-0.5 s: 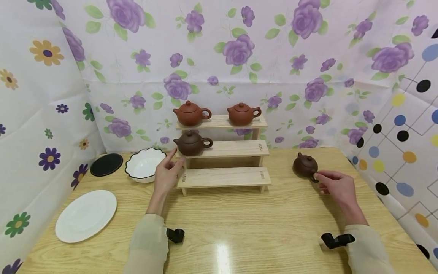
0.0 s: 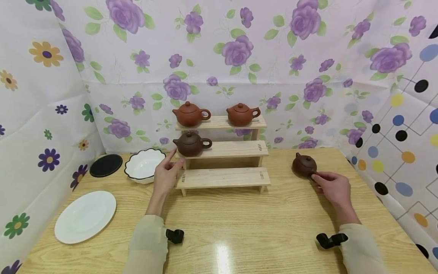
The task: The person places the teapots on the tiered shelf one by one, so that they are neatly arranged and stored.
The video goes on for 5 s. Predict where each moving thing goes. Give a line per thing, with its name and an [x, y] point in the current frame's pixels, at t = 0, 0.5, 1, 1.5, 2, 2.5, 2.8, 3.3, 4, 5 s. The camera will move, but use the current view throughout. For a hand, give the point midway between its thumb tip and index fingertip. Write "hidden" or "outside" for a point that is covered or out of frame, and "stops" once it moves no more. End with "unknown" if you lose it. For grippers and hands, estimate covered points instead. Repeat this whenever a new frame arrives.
dark brown clay teapot: [304, 166] [303, 165] [300, 156] [288, 149] [274, 146] [260, 143] [254, 143] [248, 142] [244, 142] [245, 142]
right hand: [309, 173] [310, 169] [309, 162] [299, 153] [285, 148] [272, 143] [267, 143] [261, 142] [257, 140] [257, 141]

